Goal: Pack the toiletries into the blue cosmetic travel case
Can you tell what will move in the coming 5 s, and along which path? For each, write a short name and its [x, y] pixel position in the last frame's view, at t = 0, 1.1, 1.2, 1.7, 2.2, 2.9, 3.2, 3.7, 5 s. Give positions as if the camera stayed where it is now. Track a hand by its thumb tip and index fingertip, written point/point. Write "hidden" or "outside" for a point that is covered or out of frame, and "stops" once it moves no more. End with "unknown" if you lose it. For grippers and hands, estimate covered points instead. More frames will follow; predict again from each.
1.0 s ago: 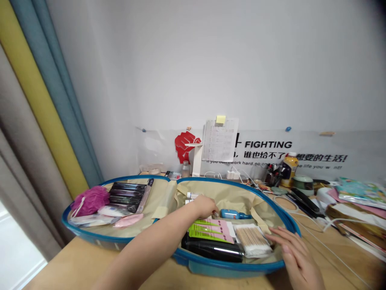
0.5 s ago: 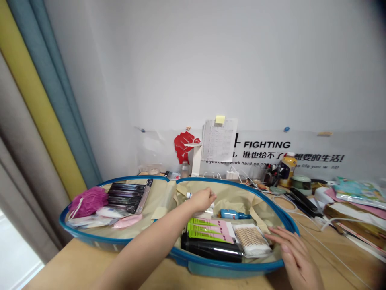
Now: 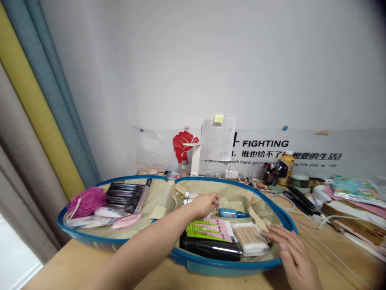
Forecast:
small white tube: [209, 213] hidden hidden [211, 215] [211, 213] [206, 213] [203, 214] [198, 214] [198, 214]
left hand: [220, 207]/[218, 201] [221, 205]/[218, 200] [221, 205]/[219, 199] [224, 204]/[222, 202] [224, 203]/[222, 201] [222, 214]/[221, 210] [223, 217]/[221, 215] [207, 189]/[212, 189] [108, 212]/[111, 209]

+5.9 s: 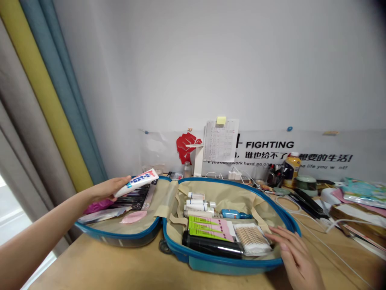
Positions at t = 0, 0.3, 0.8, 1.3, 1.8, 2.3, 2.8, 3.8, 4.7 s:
toothpaste tube: [138, 182] [192, 184] [236, 204] [235, 207] [232, 206] stops
round pink sponge: [134, 217] [134, 217] [134, 217] [134, 217] [134, 217] [135, 216] [138, 206] [198, 231] [200, 234]
left hand: [134, 176]/[135, 185] [189, 189]/[187, 187] [230, 206]/[227, 200] [229, 207]/[227, 202] [225, 197]/[228, 195] [119, 220]/[138, 206] [133, 203]/[140, 199] [200, 239]/[208, 215] [159, 201]/[164, 190]

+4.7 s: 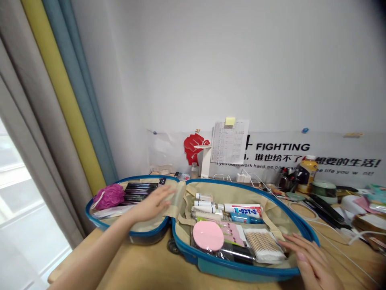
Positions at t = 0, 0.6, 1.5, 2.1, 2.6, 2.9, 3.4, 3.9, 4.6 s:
magenta bath pouf: [109, 197] [155, 198] [234, 200] [266, 212] [262, 211] stops
flat white packet: [113, 212] [113, 212] [113, 212] [113, 212] [113, 212] [113, 212] [124, 209] [124, 196] [234, 209]
right hand: [295, 254]/[280, 244] [296, 254]/[281, 244] [295, 253]/[280, 245] [294, 254]/[279, 243] [292, 261]/[280, 241] stops

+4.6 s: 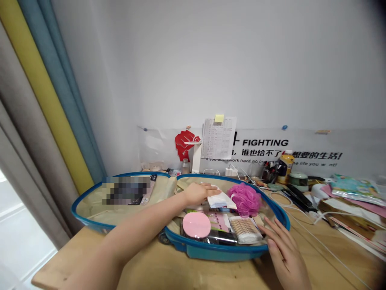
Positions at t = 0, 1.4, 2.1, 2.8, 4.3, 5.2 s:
toothbrush multipack: [130, 192] [135, 190] [130, 187] [176, 192] [198, 210] [197, 209]
left hand: [208, 197]/[220, 192] [139, 194]/[140, 186] [121, 197]/[133, 187] [160, 190]/[173, 188] [192, 214]/[194, 196] [129, 231]/[136, 225]
right hand: [267, 240]/[257, 226] [268, 240]/[258, 226] [268, 240]/[258, 227] [269, 240]/[258, 226] [269, 240]/[258, 226] [273, 239]/[265, 229]

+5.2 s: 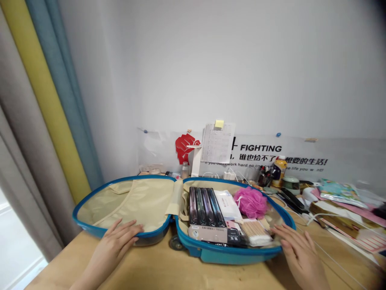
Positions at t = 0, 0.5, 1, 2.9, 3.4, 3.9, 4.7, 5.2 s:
blue travel case: [183, 218] [177, 215] [173, 215] [166, 212] stops
toothbrush multipack: [206, 213] [206, 213] [206, 213] [217, 210] [181, 174] [142, 198] stops
left hand: [136, 239]/[142, 231] [142, 236]/[151, 230] [143, 237]/[152, 228] [108, 223]/[116, 215] stops
right hand: [280, 241]/[270, 231] [271, 238]/[266, 230] [245, 229]/[248, 223] [223, 196]/[225, 197] [184, 163]/[187, 156] [142, 187]/[144, 183] [138, 204]/[138, 196] [143, 216]/[142, 212]

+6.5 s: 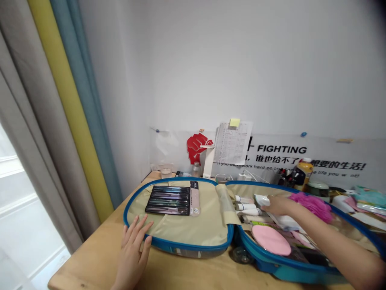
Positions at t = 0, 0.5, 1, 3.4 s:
magenta bath pouf: [312, 207] [312, 207] [312, 207] [302, 211]
flat white packet: hidden [267, 203] [259, 188] [163, 220]

